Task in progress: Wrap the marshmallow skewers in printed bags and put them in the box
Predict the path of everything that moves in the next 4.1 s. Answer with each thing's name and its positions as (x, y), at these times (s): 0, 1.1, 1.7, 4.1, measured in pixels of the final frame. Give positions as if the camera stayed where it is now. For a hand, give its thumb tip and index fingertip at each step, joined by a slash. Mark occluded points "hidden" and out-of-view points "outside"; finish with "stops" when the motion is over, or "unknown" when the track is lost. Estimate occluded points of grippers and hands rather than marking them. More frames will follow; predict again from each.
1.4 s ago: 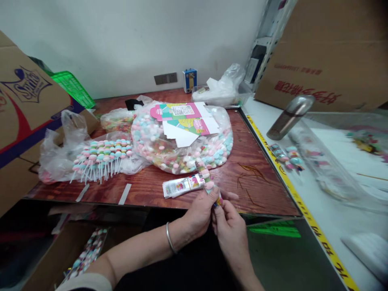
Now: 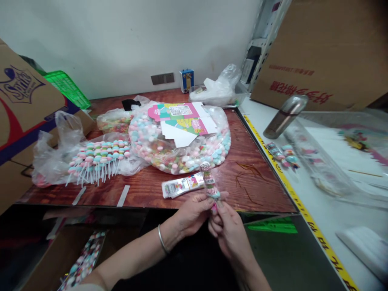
marshmallow skewer in printed bag: (211, 186) (212, 176) (217, 177) (82, 257)
gold twist tie: hidden (252, 185) (207, 182) hidden
left hand: (217, 201)/(224, 200) (201, 179)/(205, 186) (204, 184)/(210, 180) (87, 266)/(80, 269)
right hand: (218, 201)/(215, 215) (248, 192)/(246, 195) (207, 185)/(207, 191) (191, 183)/(191, 182)

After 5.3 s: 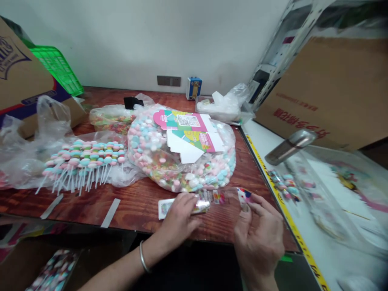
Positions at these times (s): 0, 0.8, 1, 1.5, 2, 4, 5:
clear printed bag: (222, 196) (205, 216) (202, 207) (205, 213) (140, 188) (200, 213) (206, 218)
left hand: (207, 227)/(207, 203) (206, 202)/(197, 208) (197, 196)/(191, 205) (200, 202)/(200, 201) (129, 181)/(132, 188) (197, 186)/(195, 192) (206, 193)/(205, 197)
right hand: (243, 209)/(244, 203) (226, 220)/(223, 235) (247, 228)/(237, 217) (216, 221)/(214, 216) (150, 185)/(151, 179) (233, 270)/(221, 271) (225, 257)/(217, 266)

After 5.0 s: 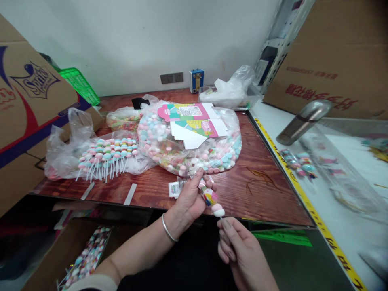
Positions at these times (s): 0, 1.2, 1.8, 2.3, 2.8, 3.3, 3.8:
clear printed bag: (206, 189) (212, 189) (211, 189) (218, 188) (210, 176) (217, 177) (211, 177)
pastel marshmallow skewer: (212, 200) (212, 189) (210, 187) (218, 188) (210, 176) (218, 177) (211, 177)
gold twist tie: hidden hidden hidden hidden (249, 188) (258, 180) (219, 185)
left hand: (205, 168)/(205, 173) (222, 182)/(224, 191) (222, 188)/(228, 187) (230, 201)/(234, 199) (216, 188)/(220, 191) (210, 183)/(214, 186) (202, 182)/(207, 183)
right hand: (223, 218)/(218, 228) (222, 206)/(216, 216) (218, 207)/(222, 192) (226, 205)/(222, 207) (250, 196)/(245, 195) (260, 186)/(259, 187) (235, 182)/(235, 184)

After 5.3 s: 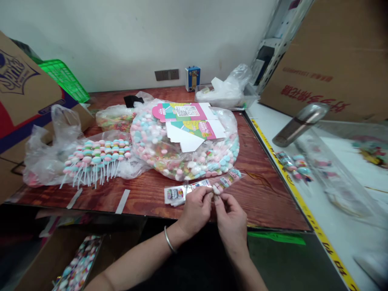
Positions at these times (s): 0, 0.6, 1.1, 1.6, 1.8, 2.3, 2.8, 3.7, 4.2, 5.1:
clear printed bag: (226, 182) (224, 194) (151, 214) hidden hidden hidden hidden hidden hidden hidden
pastel marshmallow skewer: (224, 183) (224, 194) (151, 214) hidden hidden hidden hidden hidden hidden hidden
clear printed bag: hidden hidden (183, 193) (183, 193) (183, 193) (193, 190) (221, 176) (211, 197) (206, 192) (157, 182)
left hand: (211, 193)/(216, 194) (219, 203)/(228, 205) (163, 231)/(163, 230) unknown
right hand: (216, 196)/(214, 198) (230, 209)/(226, 205) (200, 215)/(198, 216) (198, 191)/(196, 190) (198, 192)/(196, 189) (198, 193)/(195, 192) (240, 187)/(240, 184) (229, 203)/(230, 218) (233, 211)/(231, 199) (178, 188)/(175, 180)

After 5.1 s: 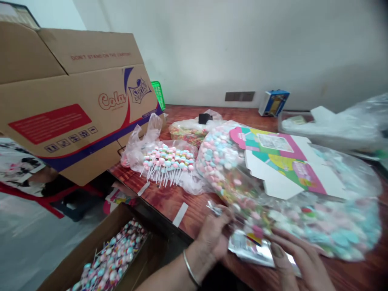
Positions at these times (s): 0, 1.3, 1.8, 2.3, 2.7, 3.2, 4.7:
clear printed bag: (239, 223) (242, 209) (272, 231) (286, 251) (286, 251) (310, 283) (326, 284)
pastel marshmallow skewer: hidden hidden hidden hidden (309, 290) (315, 290) (327, 284)
left hand: (233, 212)/(226, 214) (242, 199)/(235, 202) (271, 217)/(260, 211) (293, 226)/(288, 232) (300, 234)/(291, 237) (327, 259)/(314, 257) outside

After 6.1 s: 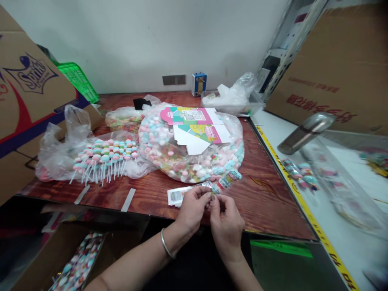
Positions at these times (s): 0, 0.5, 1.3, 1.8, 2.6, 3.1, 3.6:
clear printed bag: (224, 182) (227, 180) (225, 180) (216, 183) (209, 206) (190, 202) (77, 261)
pastel marshmallow skewer: (224, 182) (227, 180) (225, 180) (216, 183) (209, 206) (190, 202) (77, 261)
left hand: (212, 193)/(212, 192) (212, 197)/(217, 192) (210, 195)/(219, 194) (216, 195)/(222, 191) (189, 183)/(229, 213) (198, 199)/(202, 199) (83, 234)/(77, 233)
right hand: (214, 198)/(214, 198) (217, 195)/(217, 202) (214, 194)/(212, 199) (216, 198)/(213, 199) (217, 212)/(216, 218) (192, 223)/(188, 227) (201, 193)/(200, 193)

